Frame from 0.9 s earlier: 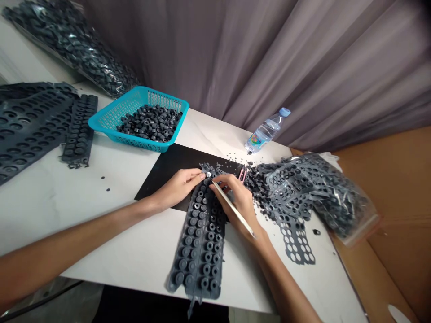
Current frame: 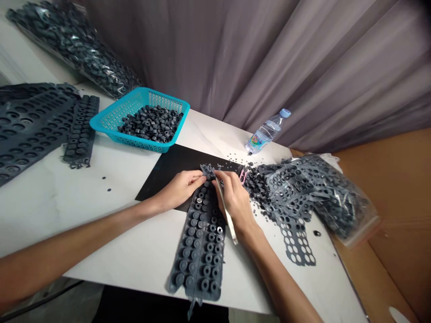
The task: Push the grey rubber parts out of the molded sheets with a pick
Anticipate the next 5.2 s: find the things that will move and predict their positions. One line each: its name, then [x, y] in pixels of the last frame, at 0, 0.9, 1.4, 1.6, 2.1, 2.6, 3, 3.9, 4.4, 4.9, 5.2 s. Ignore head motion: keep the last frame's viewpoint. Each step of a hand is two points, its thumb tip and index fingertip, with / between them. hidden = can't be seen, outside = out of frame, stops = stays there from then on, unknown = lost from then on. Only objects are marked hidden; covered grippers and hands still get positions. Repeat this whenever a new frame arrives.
white pick tool: [226, 210] [231, 209] [228, 212] [226, 212] [233, 210] [231, 212] [228, 212] [255, 207] [235, 219] stops
left hand: [210, 179]/[208, 186] [209, 179]/[207, 186] [210, 180]/[207, 188] [211, 180]/[208, 187] [209, 176]/[210, 184] [210, 177]/[209, 185] [210, 179]/[209, 185] [210, 178]/[215, 182] [212, 177]/[208, 184] [211, 179]/[213, 183] [211, 185]/[218, 182]
right hand: [217, 181]/[216, 169] [213, 188]/[212, 184] [212, 185]/[210, 176] [214, 182]/[214, 175] [216, 186]/[216, 182] [213, 189]/[213, 184] [215, 182]/[214, 173] [233, 182]/[233, 178] [212, 196]/[210, 191] [211, 193]/[210, 185] [213, 191]/[210, 182]

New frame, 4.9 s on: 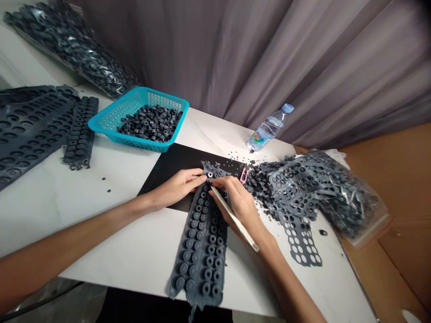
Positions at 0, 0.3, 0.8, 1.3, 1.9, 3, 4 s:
grey molded rubber sheet: [203, 232] [204, 233] [205, 231] [203, 222] stops
white pick tool: [234, 217] [234, 218] [271, 193] [237, 208] [236, 209] [234, 212] [226, 214]
left hand: [211, 179]/[213, 182] [211, 184]/[218, 181] [209, 186]/[213, 184] [208, 176]/[212, 173] [208, 176]/[213, 179] [208, 174]/[208, 178] [209, 177]/[207, 181]
right hand: [212, 192]/[210, 184] [213, 191]/[210, 182] [263, 174]/[263, 172] [217, 188]/[216, 183] [217, 187]/[215, 180] [213, 190]/[213, 186] [219, 183]/[218, 172]

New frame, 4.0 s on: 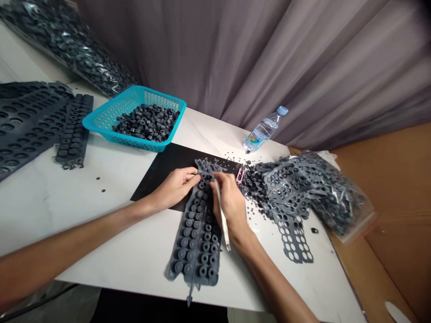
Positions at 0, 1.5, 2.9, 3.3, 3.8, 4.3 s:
white pick tool: [222, 214] [229, 217] [228, 215] [227, 215] [243, 204] [234, 211]
left hand: [205, 177]/[203, 181] [208, 187]/[210, 177] [206, 178]/[209, 173] [207, 185]/[209, 173] [208, 184]/[210, 177] [207, 185]/[209, 178]
right hand: [215, 183]/[215, 173] [210, 190]/[208, 182] [207, 192]/[206, 186] [208, 189]/[207, 182] [225, 183]/[223, 178] [211, 191]/[212, 187]

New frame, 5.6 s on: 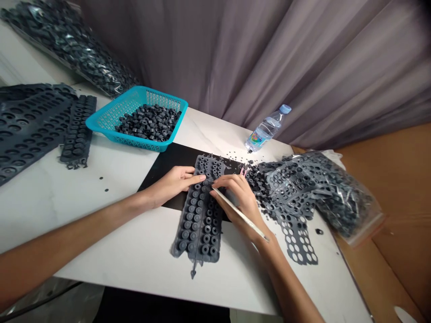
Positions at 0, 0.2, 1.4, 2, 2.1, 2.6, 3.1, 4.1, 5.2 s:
white pick tool: [241, 214] [235, 214] [247, 199] [232, 211] [232, 211] [225, 219] [231, 213] [227, 220] [245, 205]
left hand: [208, 177]/[207, 181] [208, 176]/[208, 182] [211, 185]/[211, 186] [203, 181]/[200, 187] [205, 183]/[202, 188] [208, 185]/[205, 190] [206, 183]/[201, 189] [205, 183]/[194, 188] [211, 186]/[199, 193]
right hand: [212, 193]/[212, 189] [210, 196]/[209, 190] [231, 178]/[234, 173] [205, 194]/[206, 191] [206, 194]/[206, 191] [209, 189]/[207, 180] [208, 191]/[208, 188] [208, 190]/[206, 183] [218, 186]/[217, 182]

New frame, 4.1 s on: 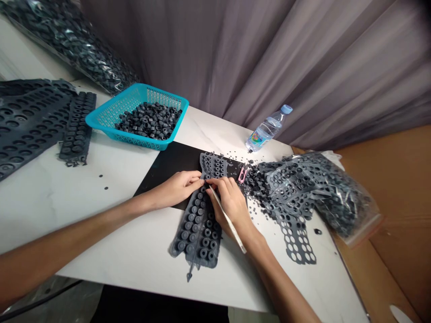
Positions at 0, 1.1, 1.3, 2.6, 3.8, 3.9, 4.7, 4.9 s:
grey molded rubber sheet: [203, 209] [206, 200] [206, 200] [204, 200] stops
white pick tool: [228, 219] [246, 205] [247, 207] [241, 209] [245, 214] [243, 215] [236, 219] [232, 220]
left hand: [206, 182]/[195, 187] [212, 186]/[200, 192] [212, 183]/[205, 194] [211, 186]/[212, 186] [211, 188]/[216, 177] stops
right hand: [209, 189]/[207, 182] [219, 185]/[218, 181] [218, 188]/[216, 183] [216, 192]/[212, 188] [217, 194]/[215, 189] [216, 196]/[214, 191] [213, 194]/[211, 184] [211, 192]/[208, 183]

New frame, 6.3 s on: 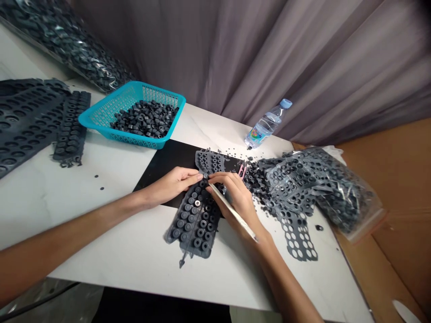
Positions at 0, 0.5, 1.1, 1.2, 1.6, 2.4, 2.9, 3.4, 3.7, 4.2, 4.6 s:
grey molded rubber sheet: [201, 201] [201, 201] [203, 201] [203, 201] [203, 199] [203, 192] stops
white pick tool: [233, 212] [233, 211] [242, 196] [254, 193] [260, 195] [231, 215] [227, 217] [262, 192] [243, 203] [226, 213] [224, 214]
left hand: [207, 177]/[205, 187] [207, 179]/[197, 189] [205, 179]/[198, 189] [205, 179]/[200, 188] [205, 173]/[204, 181] [200, 167]/[199, 165] [206, 185]/[211, 174] [205, 185]/[211, 178] [200, 181]/[206, 183] stops
right hand: [210, 188]/[208, 185] [209, 188]/[209, 184] [234, 172]/[234, 167] [247, 172]/[246, 170] [246, 174]/[249, 167] [207, 192]/[207, 188] [207, 190]/[205, 181] [256, 172]/[255, 169] [226, 179]/[228, 173] [204, 191]/[203, 186] [203, 190]/[203, 180]

